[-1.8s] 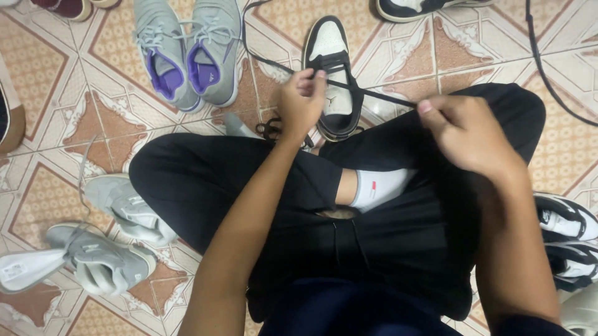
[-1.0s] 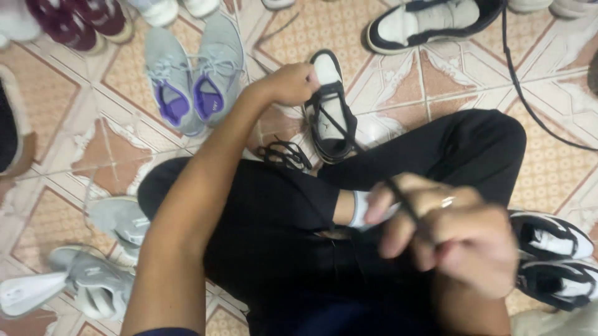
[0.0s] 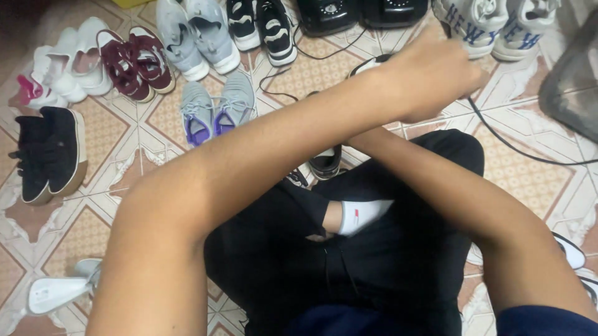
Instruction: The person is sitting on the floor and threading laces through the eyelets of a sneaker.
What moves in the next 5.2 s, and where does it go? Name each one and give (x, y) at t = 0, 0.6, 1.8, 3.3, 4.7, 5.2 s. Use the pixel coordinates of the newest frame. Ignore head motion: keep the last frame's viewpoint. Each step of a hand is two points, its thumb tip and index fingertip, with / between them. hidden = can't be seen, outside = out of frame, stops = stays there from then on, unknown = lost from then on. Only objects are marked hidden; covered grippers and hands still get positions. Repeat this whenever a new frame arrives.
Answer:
black and white sneaker: (324, 161) (318, 122) (333, 149) (333, 149) (333, 142) (332, 144)
black shoelace: (278, 91) (320, 120) (389, 125) (297, 122) (338, 136) (337, 139)
left hand: (450, 80)/(464, 80) (512, 121)/(529, 118) (379, 115)/(383, 129) (257, 116)/(263, 117) (341, 147)/(339, 140) (339, 149)/(338, 145)
right hand: (311, 116)/(316, 115) (334, 128)/(337, 128) (413, 119)/(403, 115) (367, 125)/(367, 120) (351, 141)/(352, 143) (343, 147)/(345, 145)

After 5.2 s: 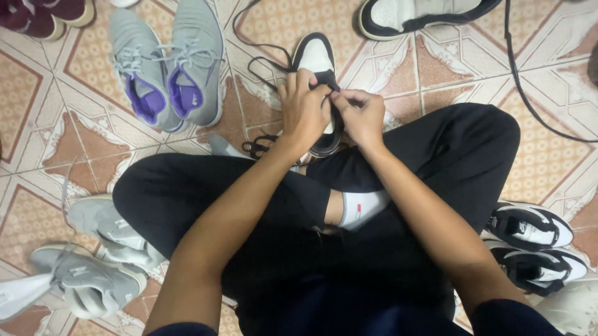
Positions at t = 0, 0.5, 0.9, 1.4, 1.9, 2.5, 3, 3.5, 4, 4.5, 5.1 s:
black and white sneaker: (320, 89) (323, 88) (318, 89) (309, 102) (312, 101) (318, 92) (318, 93) (314, 112) (310, 115) (304, 115) (303, 117)
black shoelace: (327, 86) (332, 86) (320, 87) (313, 107) (314, 107) (325, 92) (331, 88) (323, 92) (311, 102) (309, 116) (312, 143)
left hand: (328, 99)/(328, 94) (329, 99)/(332, 97) (323, 118)/(321, 119) (308, 151)/(304, 154) (277, 190)/(277, 199) (322, 112)/(321, 104) (328, 97)/(324, 92) (314, 106)/(317, 110) (304, 119)/(304, 119) (291, 155)/(289, 154) (296, 211)/(298, 212)

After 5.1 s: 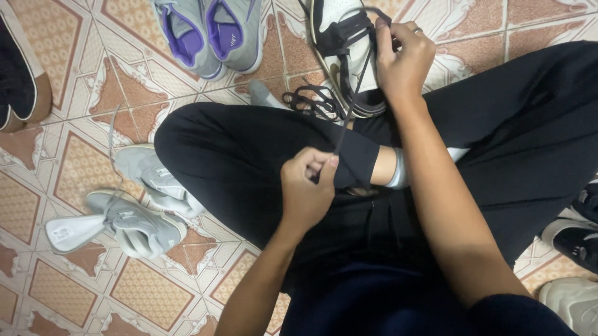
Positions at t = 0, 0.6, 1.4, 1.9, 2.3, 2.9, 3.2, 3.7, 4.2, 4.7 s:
black and white sneaker: (349, 53) (349, 52) (350, 55) (348, 54) (351, 52) (451, 44) (451, 44) (348, 58) (384, 42) (384, 23)
black shoelace: (359, 84) (353, 110) (344, 114) (341, 118) (337, 127) (390, 220) (460, 206) (583, 31) (468, 33) (380, 34)
left hand: (334, 161)/(336, 163) (323, 214)/(328, 221) (305, 229)/(311, 236) (301, 240)/(308, 245) (280, 267)/(284, 271) (360, 287)/(353, 301) (426, 215)/(412, 218) (334, 83)/(328, 58) (368, 69)/(365, 53) (378, 64)/(384, 46)
right hand: (382, 24)/(384, 30) (382, 21)/(384, 25) (369, 38)/(375, 24) (376, 50)/(369, 22) (379, 46)/(379, 16) (407, 181)/(412, 187) (504, 194)/(486, 198) outside outside (381, 38)/(397, 51)

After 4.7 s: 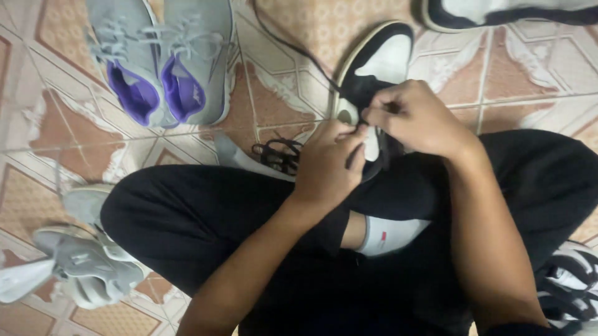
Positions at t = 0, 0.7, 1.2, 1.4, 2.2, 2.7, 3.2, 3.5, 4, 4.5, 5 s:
black and white sneaker: (372, 89) (371, 105) (367, 110) (364, 113) (368, 131) (367, 133) (368, 128) (367, 120) (365, 109) (368, 100) (369, 93)
black shoelace: (366, 112) (364, 120) (363, 122) (360, 121) (369, 140) (367, 135) (413, 111) (396, 110) (359, 106) (354, 98) (366, 101)
left hand: (362, 145)/(370, 128) (360, 141)/(363, 137) (356, 144)/(360, 134) (355, 145)/(359, 134) (349, 133)/(343, 107) (347, 130)/(345, 112) (356, 121)/(345, 120) (356, 119)/(345, 125) (352, 111)/(342, 130) (356, 113)/(349, 124) (357, 110)/(352, 107)
right hand: (367, 117)/(383, 131) (376, 116)/(376, 126) (374, 116)/(375, 121) (372, 119)/(383, 125) (362, 109)/(366, 108) (369, 109)/(375, 108) (481, 97)/(479, 116) unknown

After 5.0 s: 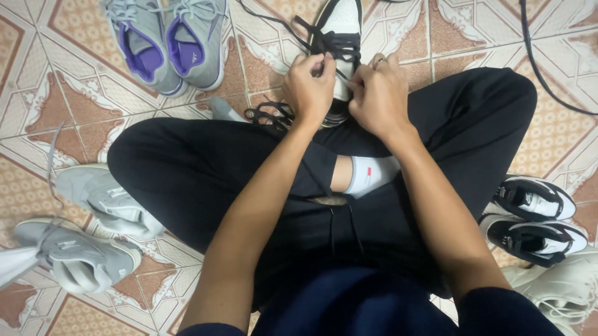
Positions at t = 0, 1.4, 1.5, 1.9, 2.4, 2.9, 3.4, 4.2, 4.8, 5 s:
black and white sneaker: (336, 58) (339, 56) (338, 55) (341, 56) (343, 62) (341, 61) (363, 70) (351, 65) stops
black shoelace: (335, 51) (373, 109) (374, 110) (377, 110) (379, 115) (379, 115) (391, 123) (387, 127) (364, 123) (349, 134)
left hand: (329, 59)/(325, 61) (328, 58)/(325, 54) (327, 58)/(323, 52) (328, 58)/(329, 53) (326, 58)/(333, 54) (329, 51)/(325, 41) (359, 66)/(342, 63) (331, 73)/(329, 63) (343, 86)/(355, 72) (343, 83)/(350, 69)
right hand: (357, 86)/(358, 84) (452, 192)/(454, 191) (455, 194)/(458, 192) (462, 201)/(466, 199) (457, 198)/(460, 196) (460, 197)/(463, 198) (485, 245)/(493, 253) (485, 257)/(492, 264) (410, 266)/(412, 270) (371, 265)/(375, 272)

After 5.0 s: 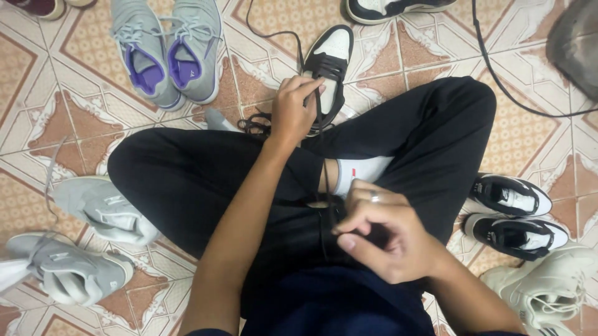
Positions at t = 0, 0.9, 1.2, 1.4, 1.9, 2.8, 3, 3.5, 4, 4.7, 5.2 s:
black and white sneaker: (326, 77) (316, 71) (312, 61) (310, 58) (310, 56) (314, 54) (314, 57) (315, 60) (323, 76) (325, 69) (326, 68)
black shoelace: (321, 131) (274, 80) (296, 73) (292, 67) (286, 75) (295, 68) (297, 71) (300, 68) (301, 75) (319, 57) (362, 61)
left hand: (318, 93)/(323, 80) (234, 88)/(243, 80) (269, 124)/(286, 124) (270, 101)/(293, 120) (238, 75)/(277, 106) (270, 78)/(271, 79) (283, 87)/(283, 85) (293, 101)/(288, 85) (302, 105)/(294, 92) (304, 105)/(295, 87) (324, 75)/(323, 57)
right hand: (342, 237)/(345, 242) (339, 86)/(340, 84) (326, 71)/(320, 64) (324, 74)/(317, 67) (320, 71)/(316, 67) (313, 61)/(319, 62) (314, 61)/(319, 62) (318, 51)/(314, 44) (307, 65)/(315, 48) (357, 9)/(359, 1) (456, 50)/(462, 39)

